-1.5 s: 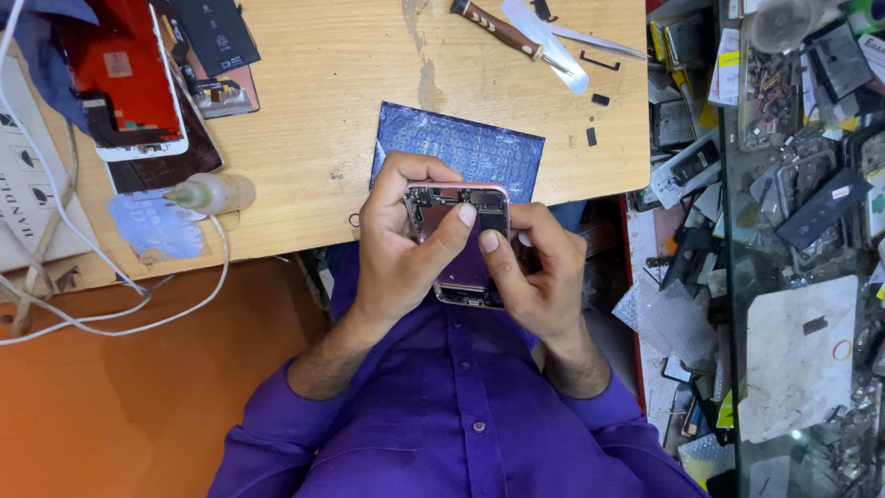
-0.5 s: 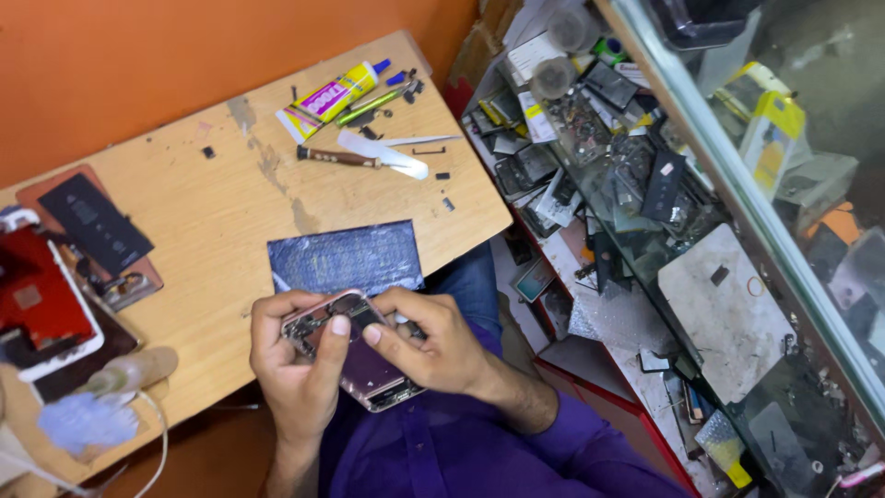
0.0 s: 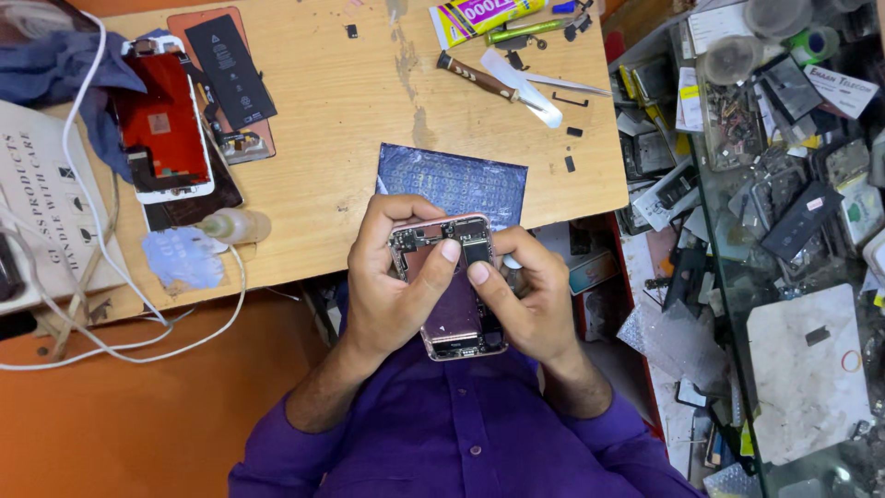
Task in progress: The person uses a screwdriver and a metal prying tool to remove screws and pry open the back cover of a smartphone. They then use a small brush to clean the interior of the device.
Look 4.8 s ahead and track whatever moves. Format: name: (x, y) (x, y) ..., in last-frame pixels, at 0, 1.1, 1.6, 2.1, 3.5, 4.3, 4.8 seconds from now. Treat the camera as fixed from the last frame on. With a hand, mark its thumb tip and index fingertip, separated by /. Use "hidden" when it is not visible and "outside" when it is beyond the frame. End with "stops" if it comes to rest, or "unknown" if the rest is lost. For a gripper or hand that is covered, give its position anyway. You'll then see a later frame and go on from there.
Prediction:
left hand: (451, 244)/(433, 215) (449, 242)/(425, 220) (446, 248)/(438, 217) (441, 248)/(438, 229) (438, 256)/(431, 232) (428, 256)/(420, 244) (421, 248)/(439, 227)
right hand: (473, 267)/(476, 259) (464, 270)/(469, 256) (469, 269)/(472, 256) (464, 268)/(464, 251) (455, 276)/(452, 253) (447, 278)/(446, 254) (471, 279)/(461, 264)

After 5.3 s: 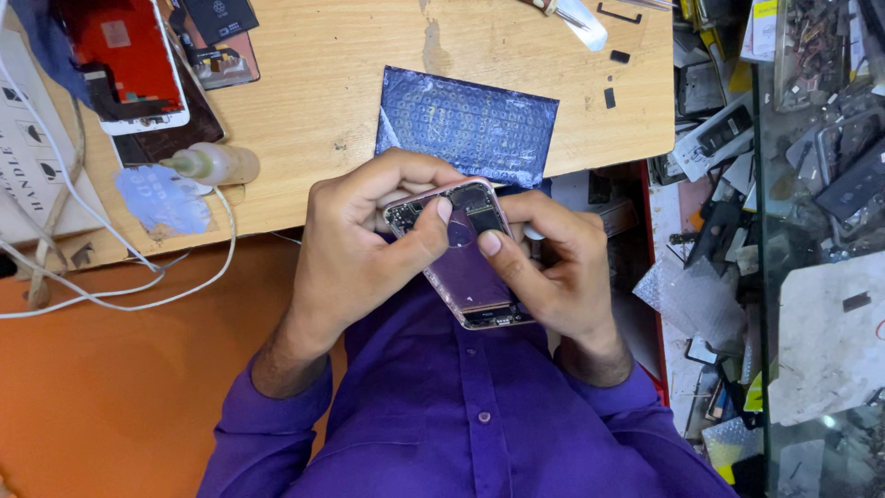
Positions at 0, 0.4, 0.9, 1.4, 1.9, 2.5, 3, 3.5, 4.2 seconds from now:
opened rose-gold smartphone housing: (462, 255) (459, 251) (450, 198) (447, 189) (438, 192) (441, 193) (432, 191) (438, 192) (444, 197)
left hand: (447, 205)/(457, 180) (444, 199)/(449, 172) (434, 182)/(430, 139) (474, 216)/(445, 160) (473, 221)/(438, 159) (469, 218)/(438, 159) (469, 218)/(433, 165) (473, 219)/(435, 164) (478, 222)/(439, 165)
right hand: (484, 236)/(481, 219) (480, 235)/(477, 215) (498, 218)/(488, 190) (498, 220)/(505, 180) (491, 226)/(503, 184) (495, 226)/(504, 185) (486, 228)/(498, 185) (487, 225)/(499, 186) (487, 222)/(499, 193)

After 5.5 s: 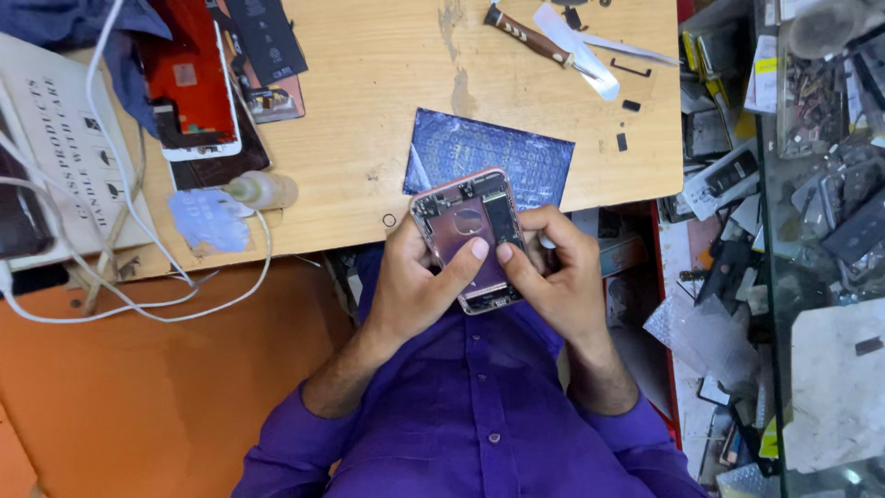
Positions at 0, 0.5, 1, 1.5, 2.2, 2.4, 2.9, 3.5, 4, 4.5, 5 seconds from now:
opened rose-gold smartphone housing: (472, 241) (486, 217) (463, 178) (476, 162) (478, 169) (478, 169) (478, 169) (489, 170) (489, 168) (487, 167) (485, 154)
silver precision screwdriver: hidden hidden hidden hidden (534, 267) (548, 254) (692, 169) (607, 138) (501, 71) (497, 18) (497, 18)
brown screwdriver with black cap: (531, 37) (531, 37) (531, 37) (531, 37) (531, 37) (531, 37) (531, 37) (531, 37) (531, 28) outside outside
left hand: (479, 247)/(470, 202) (447, 222)/(434, 202) (416, 197)/(394, 178) (430, 209)/(415, 182) (525, 289)/(506, 275) (525, 292)/(505, 256) (423, 194)/(371, 136) (419, 181)/(397, 165) (412, 180)/(402, 168) (410, 181)/(404, 170) (409, 171)/(404, 162)
right hand: (500, 246)/(508, 233) (516, 221)/(513, 188) (481, 165)/(476, 132) (492, 193)/(512, 122) (553, 273)/(572, 210) (563, 244)/(575, 197) (666, 180)/(691, 146) (600, 148)/(620, 116) (538, 80)/(545, 61) outside outside

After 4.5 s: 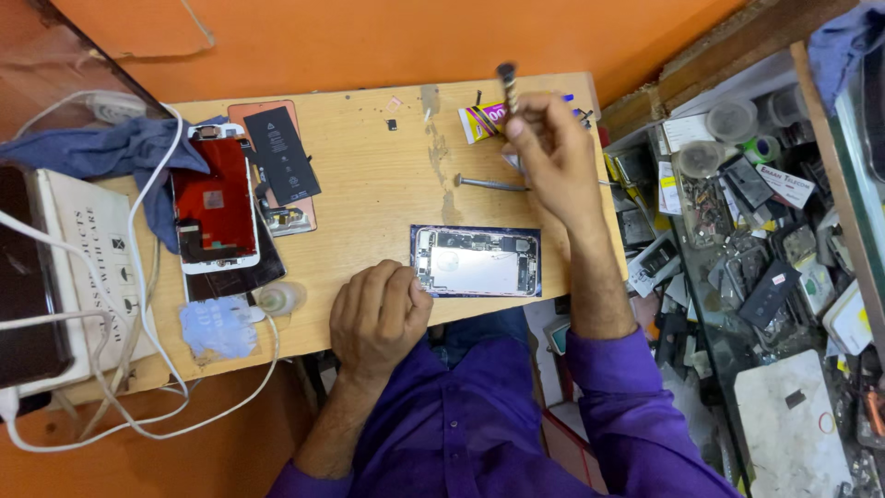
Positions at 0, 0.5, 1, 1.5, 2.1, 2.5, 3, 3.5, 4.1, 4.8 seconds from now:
brown screwdriver with black cap: (510, 97) (462, 53) (461, 51) (476, 48) (503, 134) (495, 147) stops
green precision screwdriver: (542, 129) (542, 129) (542, 129) (542, 129) (542, 129) (542, 129) (542, 129) (535, 126) (591, 67) (628, 49)
right hand: (509, 128)/(510, 111) (450, 83)/(484, 18) (445, 74)/(487, 22) (452, 71)/(505, 21) (516, 160)/(512, 131) (509, 160)/(505, 140) (490, 180)/(501, 166) (548, 132)/(551, 121) (586, 82)/(589, 74) (586, 72)/(663, 26)

